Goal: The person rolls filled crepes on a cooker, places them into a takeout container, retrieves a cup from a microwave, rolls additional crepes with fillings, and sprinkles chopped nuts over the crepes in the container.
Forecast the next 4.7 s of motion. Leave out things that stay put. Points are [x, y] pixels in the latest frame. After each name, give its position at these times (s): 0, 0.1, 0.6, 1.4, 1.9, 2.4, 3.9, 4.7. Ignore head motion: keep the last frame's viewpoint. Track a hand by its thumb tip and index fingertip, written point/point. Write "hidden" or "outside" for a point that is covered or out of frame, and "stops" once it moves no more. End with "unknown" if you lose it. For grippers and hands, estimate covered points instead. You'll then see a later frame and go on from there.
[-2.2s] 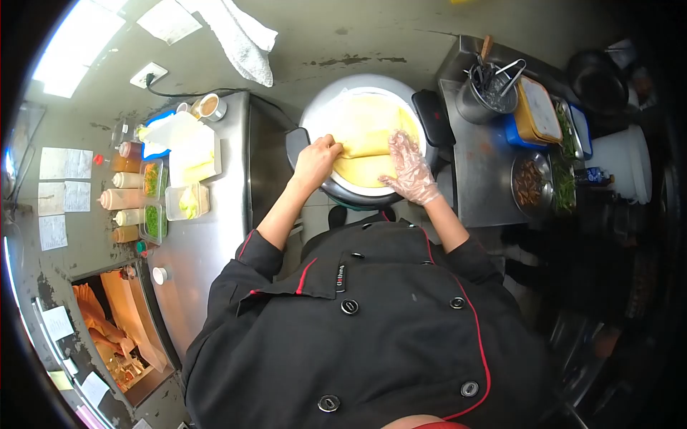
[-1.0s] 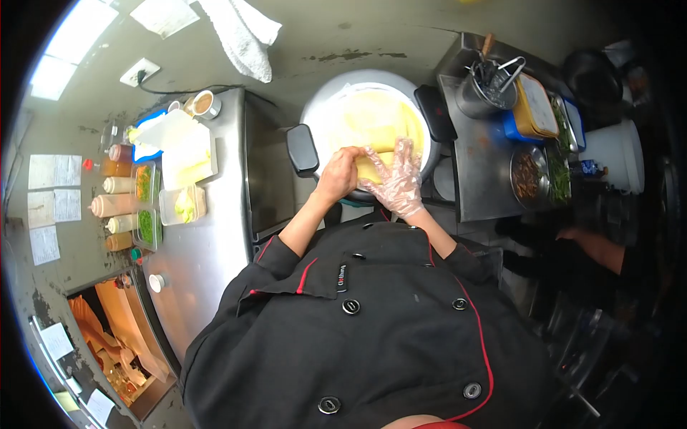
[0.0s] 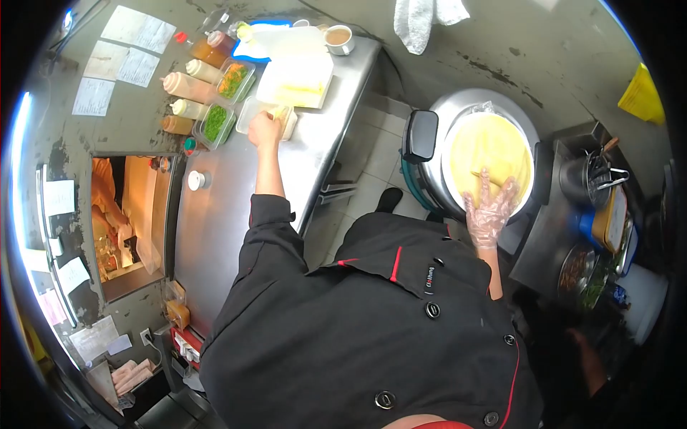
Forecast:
yellow crepe rolled around filling: [491, 168] [491, 168] [497, 172] [499, 164] [502, 164] [503, 165] [501, 152] [502, 149]
small lettuce piece: [273, 114] [272, 113] [443, 130] [482, 152] hidden hidden [474, 138] [474, 140]
left hand: [281, 116]/[270, 119] [274, 115]/[266, 116] [441, 125]/[440, 120] [484, 154]/[483, 148] [478, 172]/[482, 153] [477, 181]/[482, 161] [493, 146]/[486, 140] [493, 135]/[503, 133]

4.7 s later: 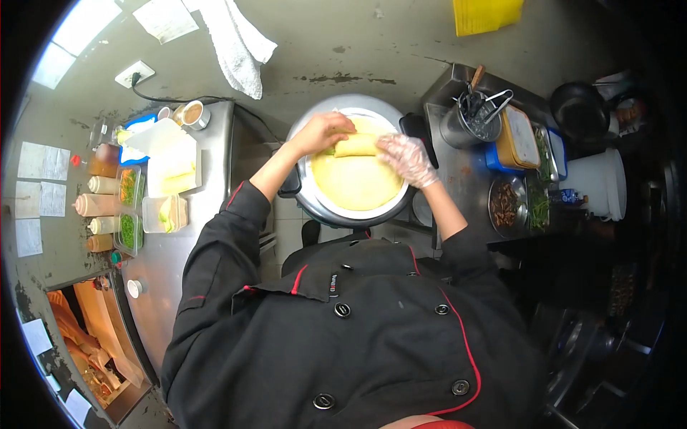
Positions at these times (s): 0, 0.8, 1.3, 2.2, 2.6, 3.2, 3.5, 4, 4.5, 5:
yellow crepe rolled around filling: [359, 145] [363, 138] [358, 125] [346, 100] [247, 181] [174, 158] [182, 159] [180, 158] stops
left hand: [345, 137]/[352, 130] [354, 149]/[353, 131] [348, 117]/[339, 113] [336, 109]/[334, 101] [231, 192]/[240, 189] [162, 166]/[166, 151] [165, 163]/[172, 153] [157, 170]/[166, 156] [126, 205]/[125, 190] [125, 215]/[122, 209]
right hand: [382, 157]/[379, 145] [375, 145]/[373, 133] [372, 117]/[370, 108] [352, 105]/[343, 97] [244, 176]/[248, 176] [179, 158]/[166, 150] [184, 155]/[171, 150] [187, 159]/[179, 157] [199, 158]/[190, 157] [207, 176]/[196, 175]

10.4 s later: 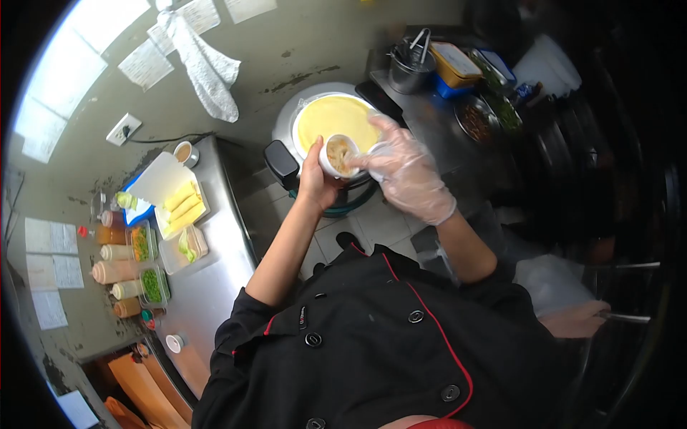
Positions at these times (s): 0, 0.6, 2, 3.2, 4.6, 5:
small white cup: [340, 156] [341, 108] hidden hidden hidden hidden
white cup lid: [380, 160] [452, 200] hidden hidden hidden hidden
portion of chopped filling: [340, 154] [348, 133] [340, 134] [339, 138] [334, 136] [330, 141]
left hand: [317, 133]/[335, 133] [353, 110]/[347, 98] [266, 240]/[273, 235] [273, 243]/[278, 240] [271, 252]/[277, 250] [271, 251]/[276, 248]
right hand: [381, 169]/[358, 162] [440, 199]/[447, 178] [353, 139]/[348, 138] [350, 136]/[343, 127] [339, 151]/[328, 124] [334, 154]/[324, 130]

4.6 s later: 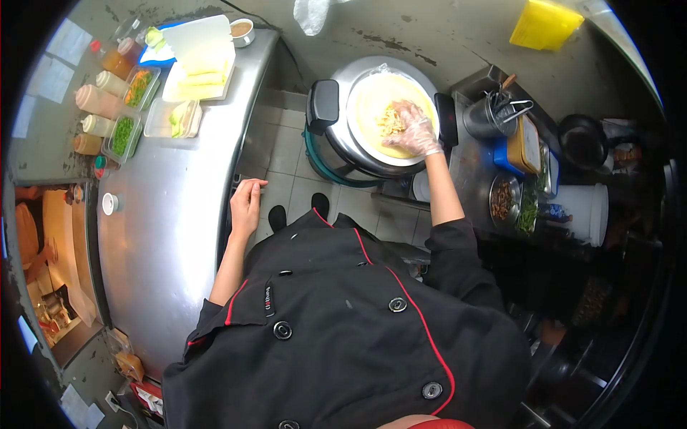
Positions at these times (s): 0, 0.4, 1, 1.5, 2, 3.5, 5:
left hand: [257, 183]/[263, 183] [258, 181]/[264, 181] [251, 186]/[257, 184] [261, 178]/[267, 177] [265, 177]/[270, 175] [282, 127]/[286, 128] [328, 114]/[327, 100]
right hand: [385, 136]/[394, 105] [378, 134]/[386, 108] [391, 136]/[402, 106] [405, 142]/[410, 118] [416, 145]/[416, 114] [376, 124]/[379, 107] [415, 144]/[414, 119]

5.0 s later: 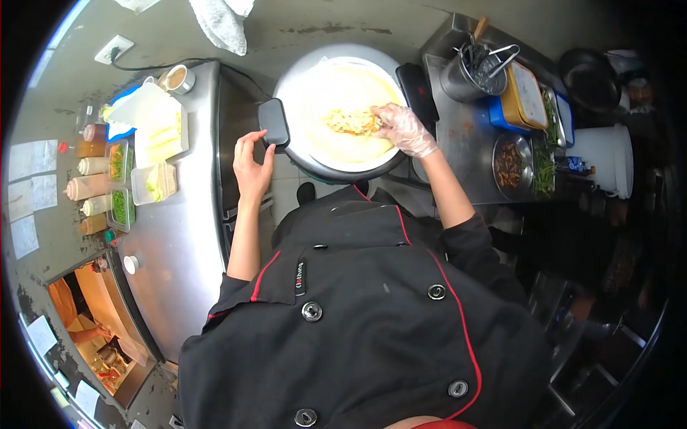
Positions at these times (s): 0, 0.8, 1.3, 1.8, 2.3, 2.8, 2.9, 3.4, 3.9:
portion of chopped filling: [352, 121] [348, 118] [341, 116] [335, 120] [354, 123] stops
left hand: [271, 144]/[263, 131] [257, 161]/[249, 151] [254, 167]/[247, 159] [291, 157]/[290, 147] [310, 150]/[315, 143] [311, 149]/[314, 143] [311, 149]/[314, 143] [321, 146]/[320, 142] [383, 158]/[379, 148]
right hand: [381, 138]/[372, 111] [351, 141]/[351, 108] [335, 136]/[337, 108] [324, 129]/[319, 110] [403, 136]/[402, 123] [395, 148]/[393, 138] [394, 147]/[393, 137] [411, 147]/[411, 138] [427, 153]/[427, 143]

